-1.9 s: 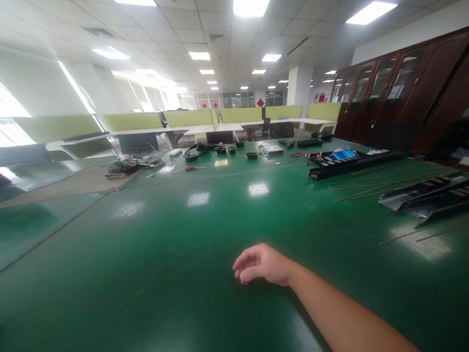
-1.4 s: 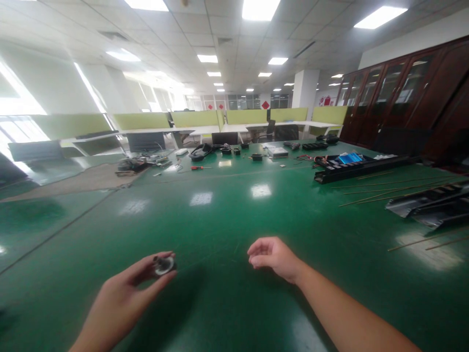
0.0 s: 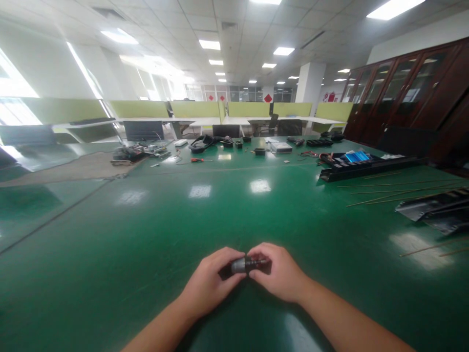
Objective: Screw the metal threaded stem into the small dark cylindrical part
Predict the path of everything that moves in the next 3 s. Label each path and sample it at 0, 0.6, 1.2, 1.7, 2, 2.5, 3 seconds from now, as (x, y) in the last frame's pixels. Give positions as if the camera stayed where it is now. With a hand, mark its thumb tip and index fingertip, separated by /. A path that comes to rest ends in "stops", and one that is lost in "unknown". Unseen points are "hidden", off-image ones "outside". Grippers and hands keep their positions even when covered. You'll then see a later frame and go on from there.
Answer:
left hand: (241, 272)/(246, 261) (242, 273)/(247, 262) (241, 272)/(246, 260) (241, 271)/(245, 258) (239, 270)/(243, 259) (238, 268)/(241, 255) (236, 266)/(239, 253)
right hand: (254, 274)/(248, 262) (251, 273)/(248, 267) (252, 270)/(250, 266) (253, 270)/(250, 265) (252, 268)/(251, 264) (255, 265)/(253, 261) (256, 262)/(254, 260)

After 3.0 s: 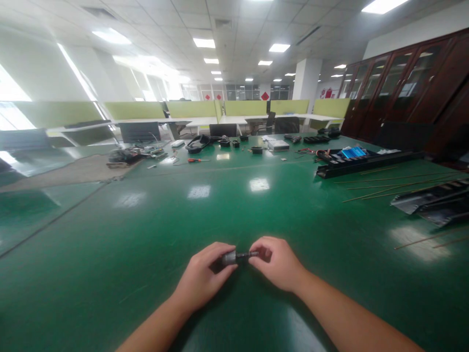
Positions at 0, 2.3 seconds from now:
left hand: (233, 264)/(236, 251) (196, 284)/(193, 250)
right hand: (253, 260)/(251, 257) (246, 269)/(241, 268)

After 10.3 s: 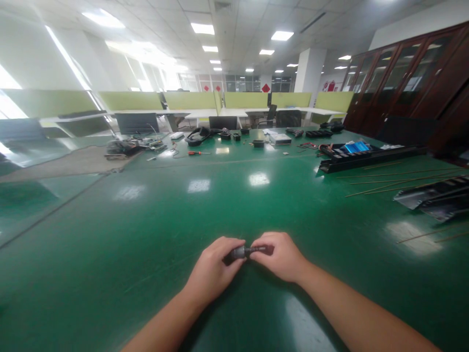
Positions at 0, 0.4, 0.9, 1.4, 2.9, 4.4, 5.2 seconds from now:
left hand: (241, 258)/(246, 247) (240, 257)/(245, 247) (238, 255)/(242, 247) (237, 256)/(241, 247) (234, 255)/(239, 246) (232, 254)/(237, 246) (235, 253)/(235, 245)
right hand: (252, 254)/(250, 254) (252, 255)/(251, 254) (252, 255)/(250, 253) (252, 255)/(250, 253) (254, 254)/(252, 252) (255, 253)/(253, 251) (256, 247)/(257, 245)

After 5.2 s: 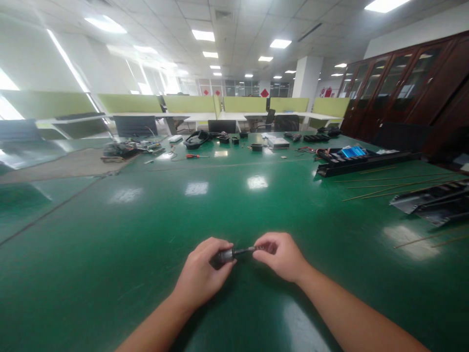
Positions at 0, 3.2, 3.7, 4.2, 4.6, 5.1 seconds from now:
dark cylindrical part with metal threaded stem: hidden hidden hidden (161, 248) (235, 257) (240, 259)
right hand: (254, 252)/(255, 250) (248, 264)/(240, 268) (244, 255)/(242, 260) (252, 251)/(251, 248) (252, 263)/(247, 240) (252, 270)/(247, 256)

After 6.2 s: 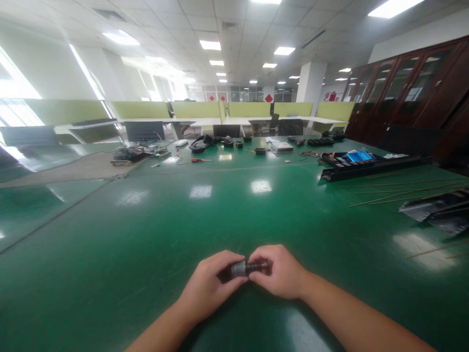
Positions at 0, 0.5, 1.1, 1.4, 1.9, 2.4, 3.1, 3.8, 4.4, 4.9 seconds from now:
dark cylindrical part with metal threaded stem: (243, 268) (242, 267) (242, 267) (242, 267) (242, 266) (241, 266) (241, 265) (240, 263) (238, 261) (237, 260)
left hand: (244, 276)/(246, 264) (244, 276)/(246, 263) (244, 275)/(245, 262) (243, 275)/(244, 260) (242, 275)/(243, 260) (241, 274)/(242, 259) (241, 274)/(242, 259) (240, 271)/(241, 256) (239, 269)/(240, 254) (236, 267)/(238, 253)
right hand: (252, 278)/(249, 270) (252, 274)/(249, 270) (252, 273)/(250, 269) (253, 272)/(251, 269) (252, 272)/(252, 268) (252, 271)/(252, 268) (251, 270)/(252, 268) (252, 268)/(253, 266) (253, 266)/(254, 264) (253, 264)/(254, 263)

